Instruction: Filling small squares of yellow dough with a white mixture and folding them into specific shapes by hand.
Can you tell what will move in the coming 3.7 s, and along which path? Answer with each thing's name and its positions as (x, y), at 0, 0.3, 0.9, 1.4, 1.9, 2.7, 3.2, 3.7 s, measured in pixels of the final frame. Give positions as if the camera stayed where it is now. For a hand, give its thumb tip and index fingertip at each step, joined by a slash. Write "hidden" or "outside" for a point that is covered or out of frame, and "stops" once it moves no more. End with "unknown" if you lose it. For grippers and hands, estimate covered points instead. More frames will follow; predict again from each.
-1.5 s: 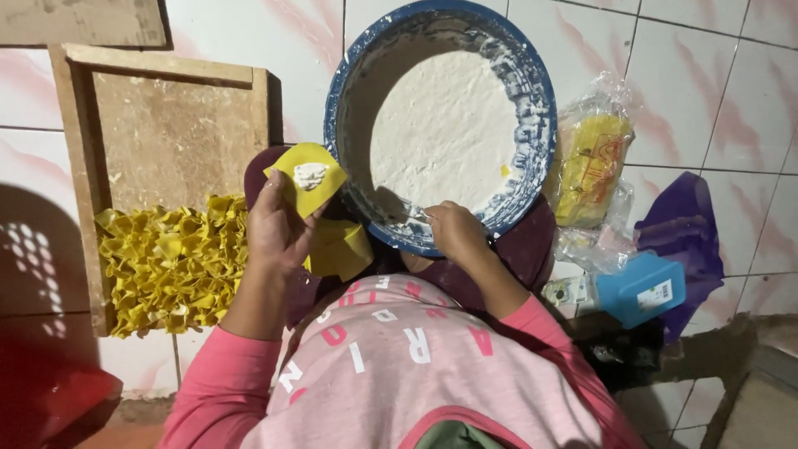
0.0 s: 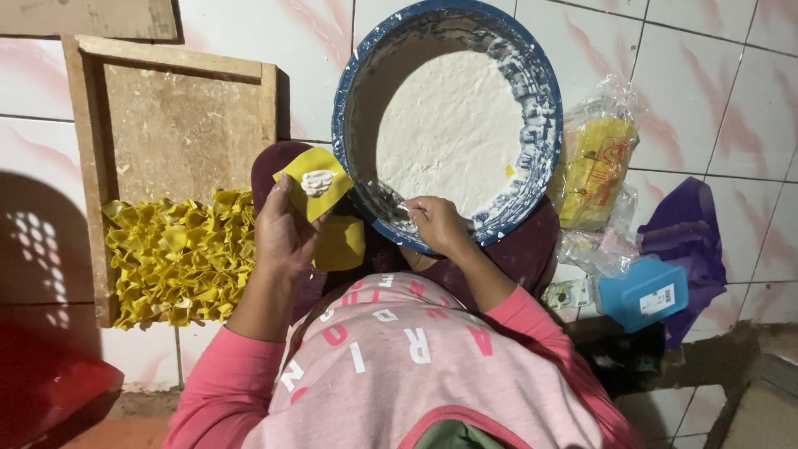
yellow dough square with white filling: (315, 182) (305, 181) (314, 183) (312, 183) (311, 183) (353, 225) (352, 216) (361, 208)
metal fork: (398, 203) (388, 198) (381, 199) (377, 192) (378, 192) (380, 212) (399, 192) (399, 232)
left hand: (285, 175)/(294, 179) (271, 178)/(283, 180) (283, 176)/(296, 178) (282, 178)/(293, 180) (280, 175)/(293, 180) (330, 187)/(349, 209) (322, 184)/(349, 202) (331, 182)/(353, 202)
right hand: (410, 211)/(405, 204) (399, 208)/(394, 200) (387, 209)/(382, 199) (382, 202)/(377, 193) (383, 197)/(380, 188) (393, 209)/(386, 209) (417, 198)/(410, 195) (385, 222)/(381, 215)

